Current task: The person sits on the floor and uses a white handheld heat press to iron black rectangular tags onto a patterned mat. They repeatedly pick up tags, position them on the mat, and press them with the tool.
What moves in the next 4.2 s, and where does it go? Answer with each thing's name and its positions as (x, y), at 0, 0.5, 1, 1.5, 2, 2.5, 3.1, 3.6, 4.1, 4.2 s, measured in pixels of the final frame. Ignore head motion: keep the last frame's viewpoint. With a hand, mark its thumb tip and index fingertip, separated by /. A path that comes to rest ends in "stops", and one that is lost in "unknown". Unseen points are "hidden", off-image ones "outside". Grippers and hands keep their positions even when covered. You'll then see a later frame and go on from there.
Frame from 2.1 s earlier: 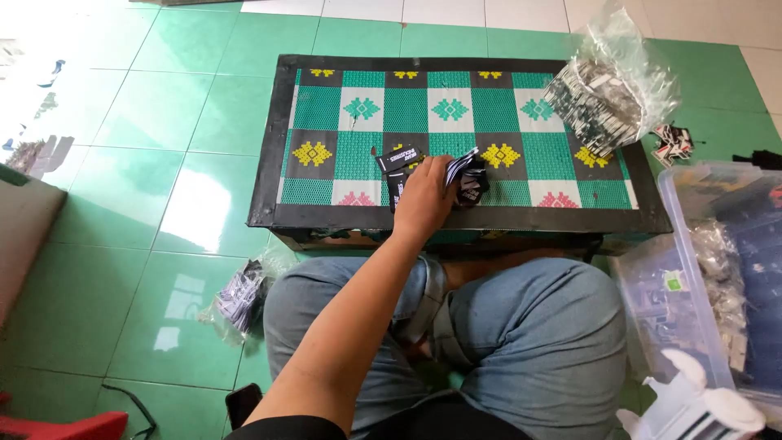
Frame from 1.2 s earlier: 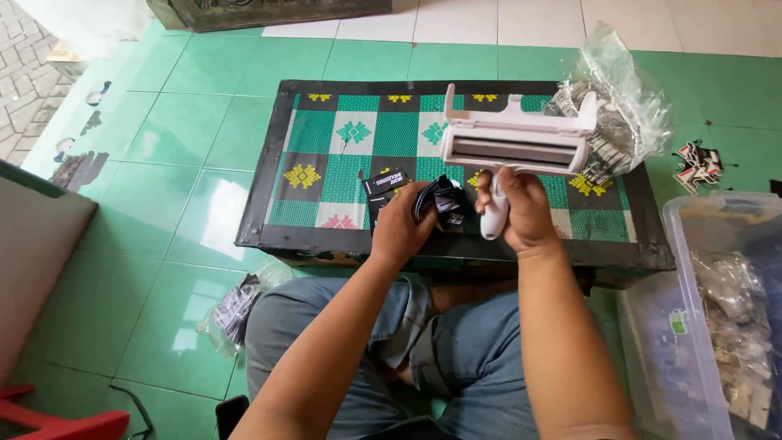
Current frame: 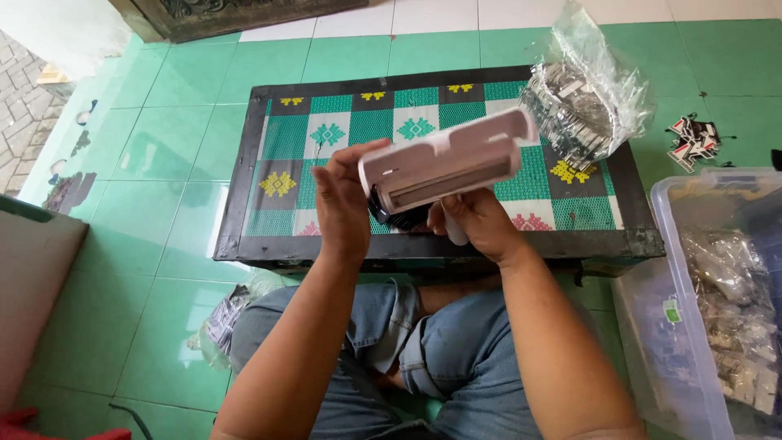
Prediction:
white handheld roller: (442, 169) (433, 183) (429, 195) (414, 217) (405, 207) (412, 224) (487, 164) (508, 179) (504, 173) (504, 173)
left hand: (311, 174)/(377, 158) (410, 187)/(401, 146) (430, 223)/(418, 180) (400, 232)/(416, 192) (398, 221)/(414, 200) (410, 240)/(406, 207) (389, 158)/(367, 141) (352, 220)/(335, 183) (332, 208)/(327, 196) (332, 208)/(329, 194)
right hand: (441, 198)/(425, 203) (435, 218)/(418, 208) (428, 225)/(412, 228) (426, 221)/(423, 183) (419, 218)/(426, 176) (419, 228)/(423, 198) (555, 154)/(526, 161) (559, 147)/(547, 166) (605, 164)/(621, 143) (571, 161)/(574, 145)

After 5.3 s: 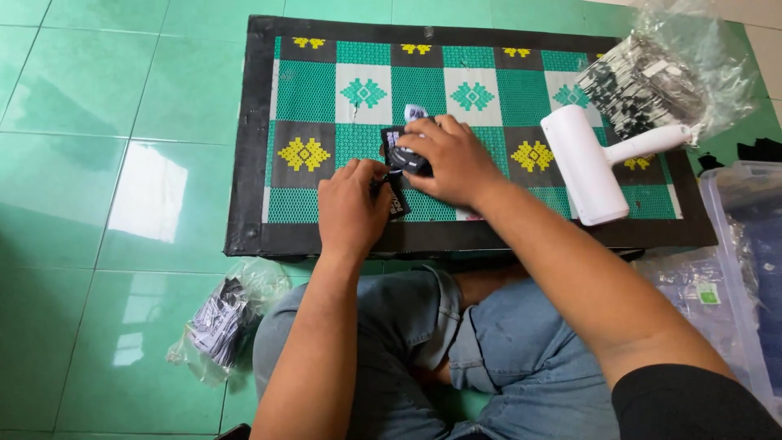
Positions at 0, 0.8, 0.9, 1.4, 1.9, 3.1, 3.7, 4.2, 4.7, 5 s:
white handheld roller: (589, 163) (589, 163) (589, 163) (589, 163) (589, 163) (594, 123) (433, 198) (434, 202) (469, 199) (435, 210)
bunch of black tags: (412, 149) (570, 134) (661, 124) (645, 185) (657, 186) stops
black rectangular tag: (395, 199) (408, 191) (416, 197) (414, 199) (422, 194) (440, 203) hidden hidden (427, 208) (427, 209)
left hand: (385, 190)/(382, 176) (402, 182)/(397, 175) (415, 188)/(407, 172) (421, 200)/(418, 168) (421, 192)/(419, 178) (415, 203)/(426, 184) (401, 207)/(389, 177) (403, 209)/(377, 164) stops
right hand: (405, 181)/(401, 146) (551, 136)/(565, 124) (654, 120)/(654, 118) (625, 192)/(650, 174) (723, 179)/(711, 162) (589, 157)/(573, 134) (466, 205)/(458, 181) (466, 211)/(457, 190) (501, 204)/(494, 183) (470, 214)/(461, 195)

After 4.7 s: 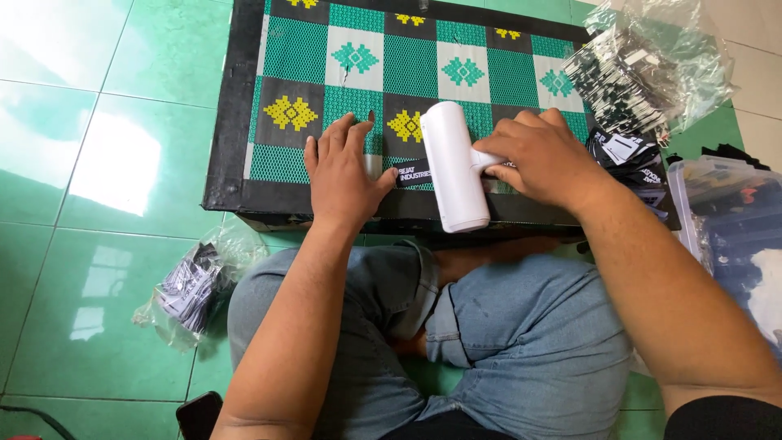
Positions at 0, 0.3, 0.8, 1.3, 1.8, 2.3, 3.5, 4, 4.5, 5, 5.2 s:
white handheld roller: (457, 166) (423, 174) (454, 170) (457, 160) (436, 183) (475, 175) (486, 136) (486, 143) (482, 146) (413, 168) (408, 170)
left hand: (392, 173)/(369, 125) (392, 174)/(369, 127) (392, 173)/(369, 125) (393, 174)/(370, 127) (393, 172)/(371, 127) (393, 173)/(371, 127) (400, 172)/(388, 148) (394, 163)/(390, 157) (381, 179)/(388, 162) (382, 164)/(368, 133) (381, 165)/(368, 140)
right hand: (488, 172)/(482, 152) (458, 179)/(450, 160) (488, 177)/(479, 158) (493, 167)/(484, 147) (471, 186)/(466, 169) (509, 178)/(502, 162) (518, 155)/(516, 132) (518, 163)/(517, 136) (513, 164)/(511, 141) (449, 176)/(442, 154) (444, 178)/(438, 157)

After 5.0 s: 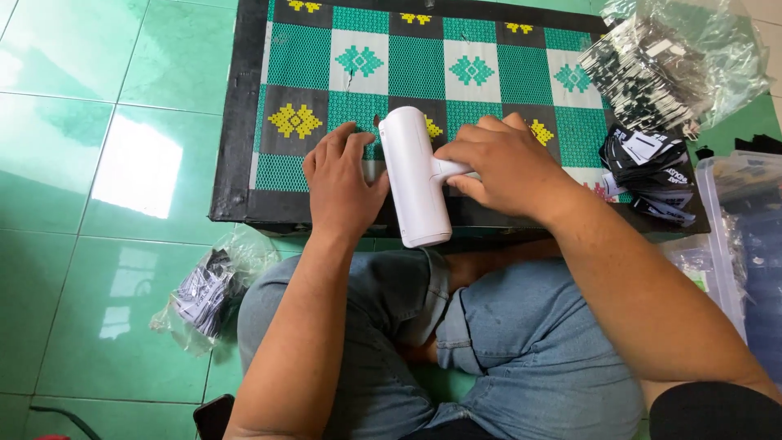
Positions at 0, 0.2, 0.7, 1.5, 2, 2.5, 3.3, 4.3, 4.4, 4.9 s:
white handheld roller: (417, 176) (412, 177) (444, 176) (414, 174) (421, 175) (467, 166) (459, 168) (431, 167) (440, 167) (445, 164)
right hand: (453, 184)/(446, 162) (448, 185)/(443, 165) (479, 191)/(476, 174) (449, 186)/(447, 163) (456, 186)/(452, 167) (501, 175)/(497, 155) (495, 175)/(487, 157) (466, 174)/(459, 156) (476, 172)/(469, 155) (481, 170)/(473, 150)

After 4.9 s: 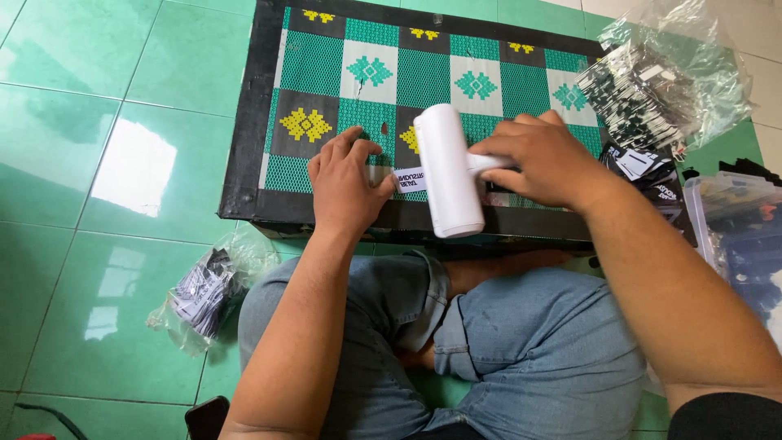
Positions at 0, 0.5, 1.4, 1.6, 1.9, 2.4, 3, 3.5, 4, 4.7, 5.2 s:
white handheld roller: (451, 170) (470, 157) (515, 94) stops
black rectangular tag: (411, 180) (420, 179) (423, 172) (421, 170) (420, 172) (419, 181) (427, 181) (433, 182) (366, 150) (305, 163) (356, 143)
left hand: (391, 179)/(377, 155) (391, 178)/(378, 156) (402, 182)/(390, 164) (399, 179)/(390, 164) (395, 180)/(393, 173) (377, 193)/(388, 179) (405, 212)/(413, 180) (437, 241)/(430, 192) (384, 187)/(355, 156) (311, 162)/(304, 154) (357, 149)/(347, 140)
right hand: (485, 178)/(477, 158) (504, 160)/(496, 143) (496, 131)/(494, 121) (445, 166)/(437, 149) (435, 177)/(438, 165) (453, 178)/(450, 175) (442, 221)/(438, 190) (438, 217)/(436, 185) (442, 217)/(445, 184) (470, 200)/(463, 180) (526, 183)/(532, 166)

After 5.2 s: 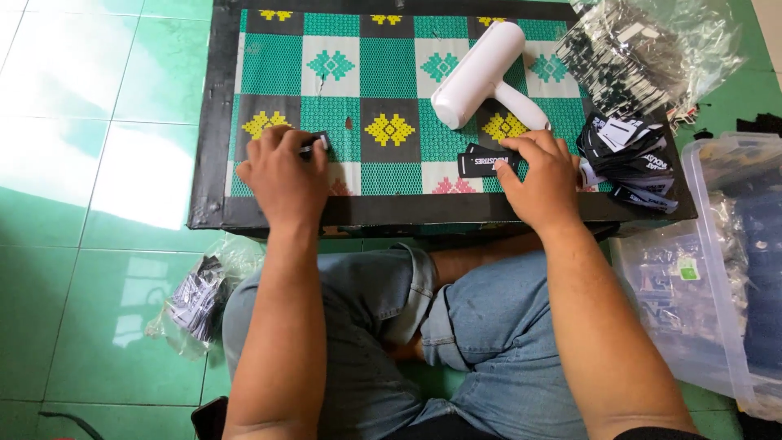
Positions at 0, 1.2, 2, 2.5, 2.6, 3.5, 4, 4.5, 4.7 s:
white handheld roller: (480, 76) (480, 76) (480, 76) (480, 76) (480, 76) (475, 63) (419, 169) (429, 172) (444, 174)
black rectangular tag: (313, 143) (280, 145) stops
black rectangular tag: (486, 164) (477, 160) (406, 169) (415, 177) (415, 177) (419, 177) (409, 176) (400, 175) (406, 179)
left hand: (320, 148)/(308, 140) (409, 181)/(405, 163) (387, 163)/(380, 162) (373, 169)/(375, 163) (382, 173)/(383, 167) (399, 179)/(394, 163) (391, 185)/(394, 171) stops
right hand: (499, 166)/(504, 148) (503, 136)/(494, 136) (425, 175)/(420, 145) (426, 152)/(415, 143) (434, 139)/(425, 131) (508, 103)/(509, 75) (471, 182)/(459, 154) (482, 185)/(467, 158) (498, 187)/(483, 160)

